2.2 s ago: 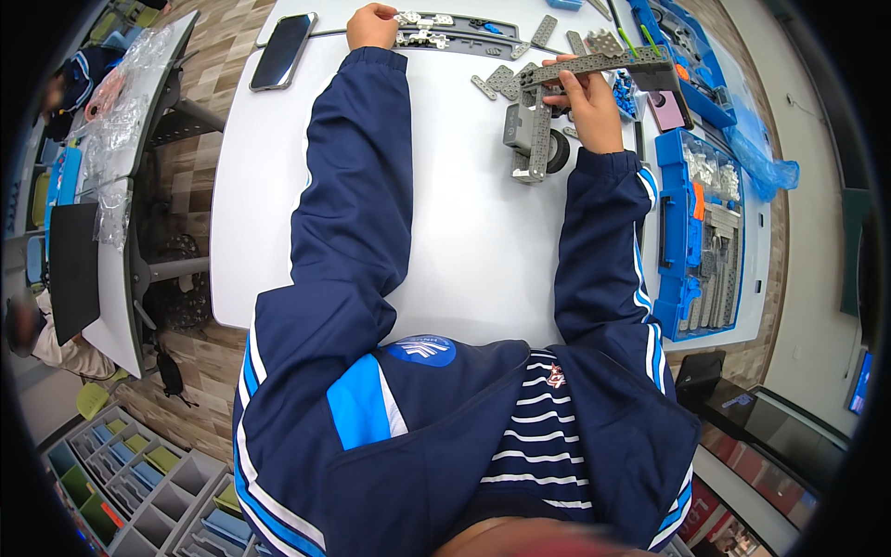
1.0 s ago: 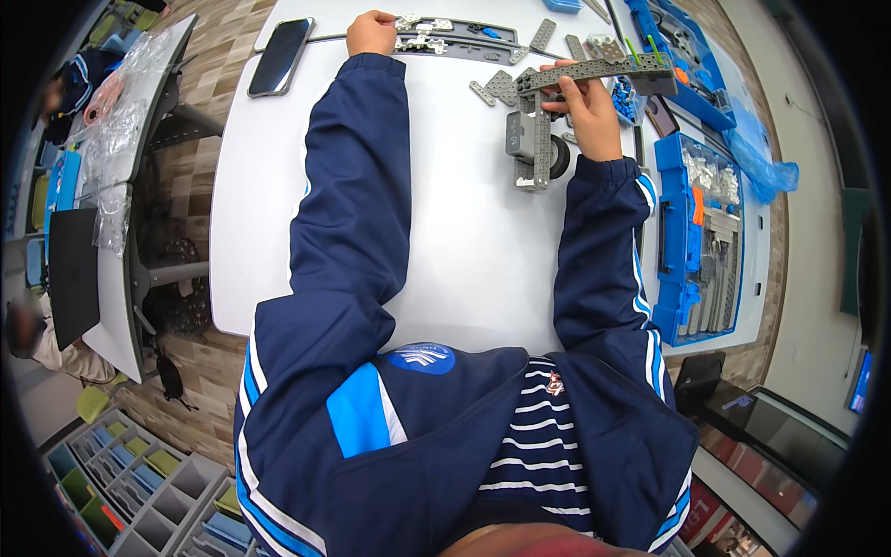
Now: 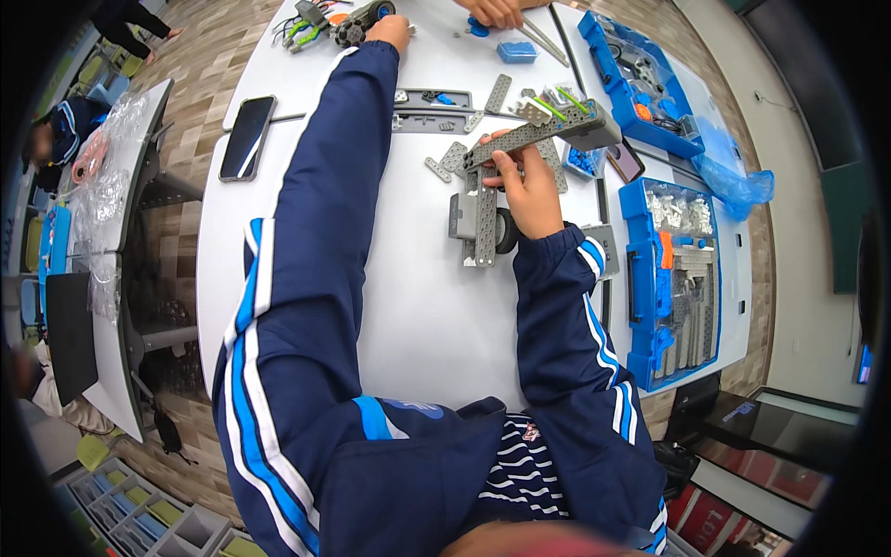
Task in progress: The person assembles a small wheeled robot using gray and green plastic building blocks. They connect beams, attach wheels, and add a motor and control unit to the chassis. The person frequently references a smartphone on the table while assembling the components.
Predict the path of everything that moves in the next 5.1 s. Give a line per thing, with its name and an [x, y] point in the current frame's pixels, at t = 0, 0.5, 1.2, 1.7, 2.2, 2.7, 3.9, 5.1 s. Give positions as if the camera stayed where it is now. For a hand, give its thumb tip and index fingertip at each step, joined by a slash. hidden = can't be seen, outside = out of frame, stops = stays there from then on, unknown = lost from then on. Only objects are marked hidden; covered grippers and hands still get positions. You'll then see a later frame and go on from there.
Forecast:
small white connector piece: hidden [447, 108] [483, 126] [490, 129] [489, 128] [476, 138] [492, 140] [478, 144]
left hand: [408, 29]/[406, 22] [452, 115]/[457, 101] [482, 135]/[485, 114] [485, 136]/[490, 114] [484, 134]/[489, 114] [474, 145]/[478, 129] [491, 148]/[495, 133] [485, 152]/[488, 141]
right hand: [498, 153]/[492, 137] [499, 145]/[494, 131] [521, 144]/[514, 127] [519, 145]/[511, 128] [516, 145]/[508, 128] [505, 148]/[499, 134] [506, 165]/[516, 137] [505, 172]/[515, 144]

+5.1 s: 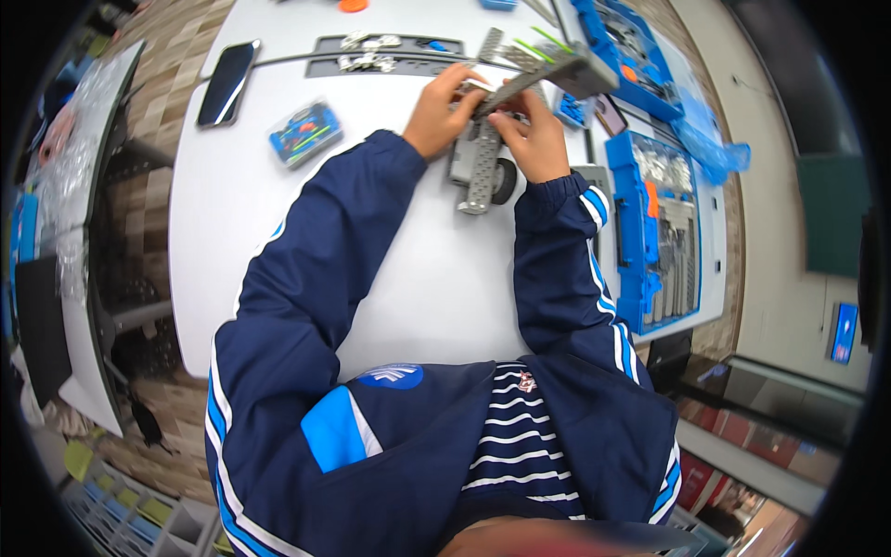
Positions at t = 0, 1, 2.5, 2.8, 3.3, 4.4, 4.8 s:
smartphone with pink lit screen: [608, 116] [596, 86] [612, 98] stops
right hand: [501, 115]/[510, 89] [597, 120]/[622, 104] [615, 109]/[627, 96] [614, 102]/[626, 89] [616, 98]/[628, 74] [620, 97]/[612, 90] [624, 98]/[610, 91]

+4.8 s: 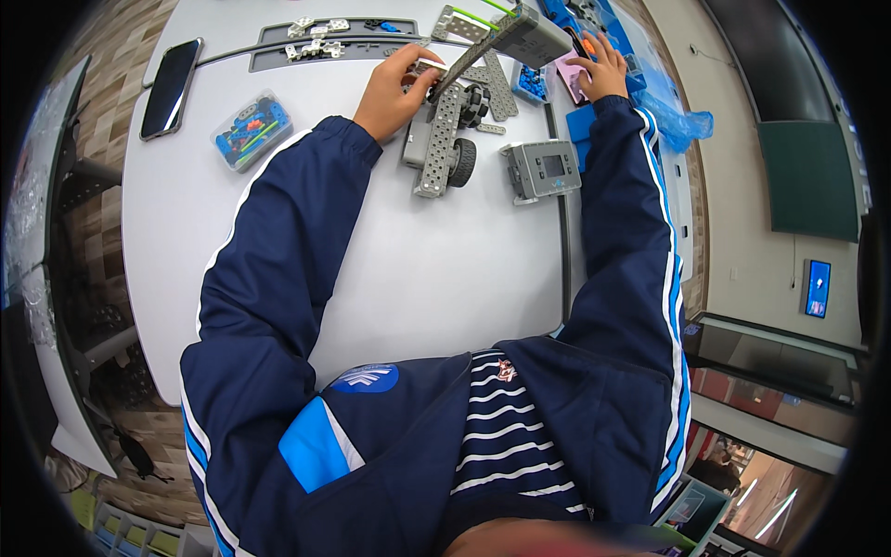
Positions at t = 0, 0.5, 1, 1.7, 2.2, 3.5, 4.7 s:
right hand: [584, 70]/[569, 64] [592, 67]/[575, 55] [589, 71]/[570, 64] [580, 72]/[572, 61] [577, 64]/[593, 59] [575, 79]/[571, 62] [572, 71]/[593, 52]

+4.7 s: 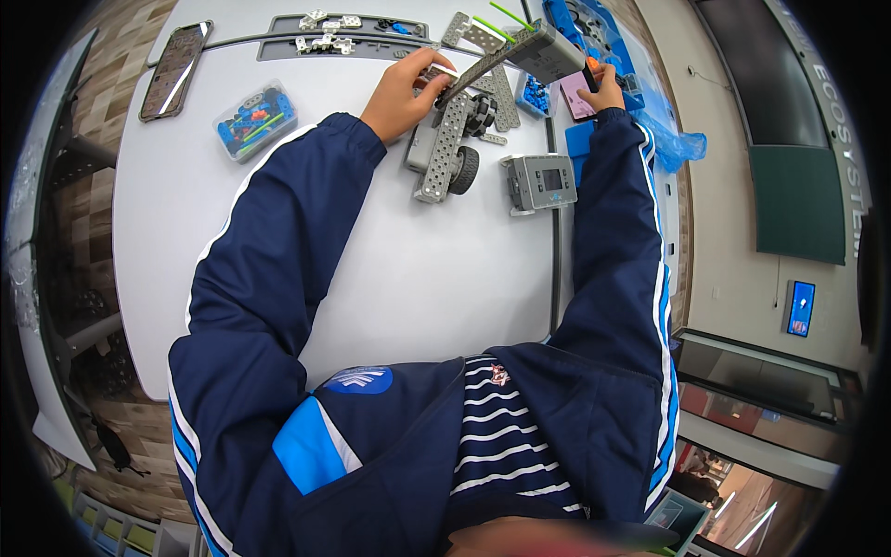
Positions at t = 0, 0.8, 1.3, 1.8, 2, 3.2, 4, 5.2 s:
gray wheeled robot assembly with long beam: [454, 114] [453, 114] [454, 114] [449, 105] [438, 96] [459, 76] [456, 76] [451, 74]
small white connector piece: [441, 72] [441, 71] [442, 71] [433, 66] [422, 56] hidden hidden hidden
left hand: [447, 80]/[452, 70] [447, 79]/[451, 71] [446, 79]/[452, 69] [440, 73]/[444, 65] [428, 63]/[431, 55] outside [473, 5]/outside [456, 139]/[429, 76]
right hand: [574, 86]/[596, 69] [579, 83]/[598, 76] [580, 94]/[592, 79] [510, 86]/[518, 63] [445, 71]/[450, 47] [458, 49]/[467, 40] [457, 47]/[466, 39] [447, 40]/[472, 22]

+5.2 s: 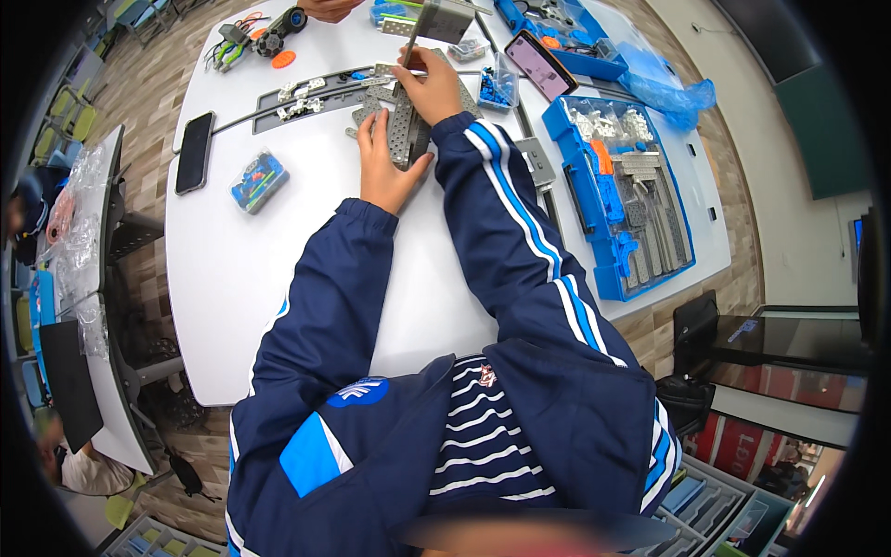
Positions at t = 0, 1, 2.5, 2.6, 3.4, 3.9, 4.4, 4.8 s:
right hand: [391, 73]/[408, 49] [564, 77]/[571, 69] [559, 76]/[569, 70] stops

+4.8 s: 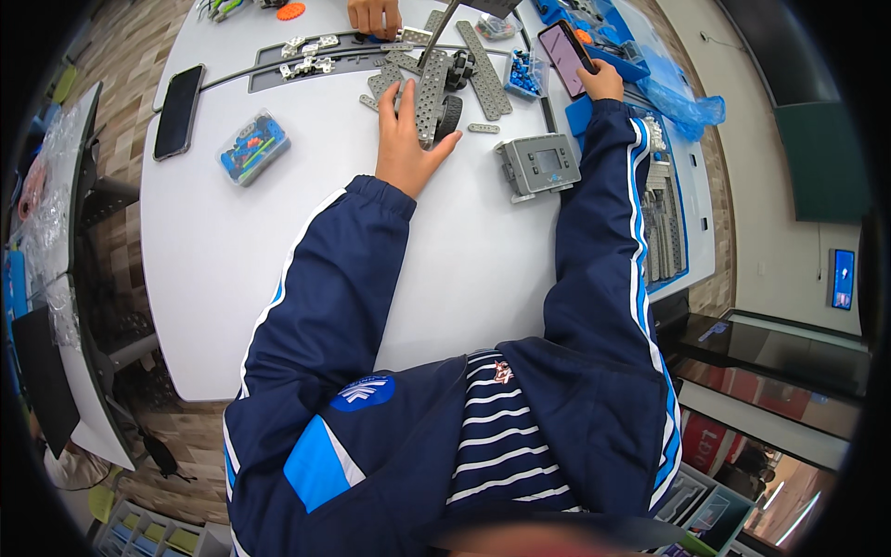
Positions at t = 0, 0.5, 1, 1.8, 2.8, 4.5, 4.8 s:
gray wheeled robot assembly with long beam: [434, 75] [424, 77] [421, 79] [415, 80] [420, 79] [196, 20] [205, 14]
left hand: [456, 133]/[412, 80] [459, 133]/[413, 81] [460, 134]/[416, 82] [461, 133]/[416, 80] [458, 133]/[417, 77] [172, 85]/[182, 43] [163, 83]/[181, 36]
right hand: [576, 68]/[587, 62] [568, 67]/[561, 47] [567, 62]/[564, 53] [566, 65]/[563, 52] [564, 29]/[567, 8] [268, 27]/[289, 9] [281, 18]/[299, 1]

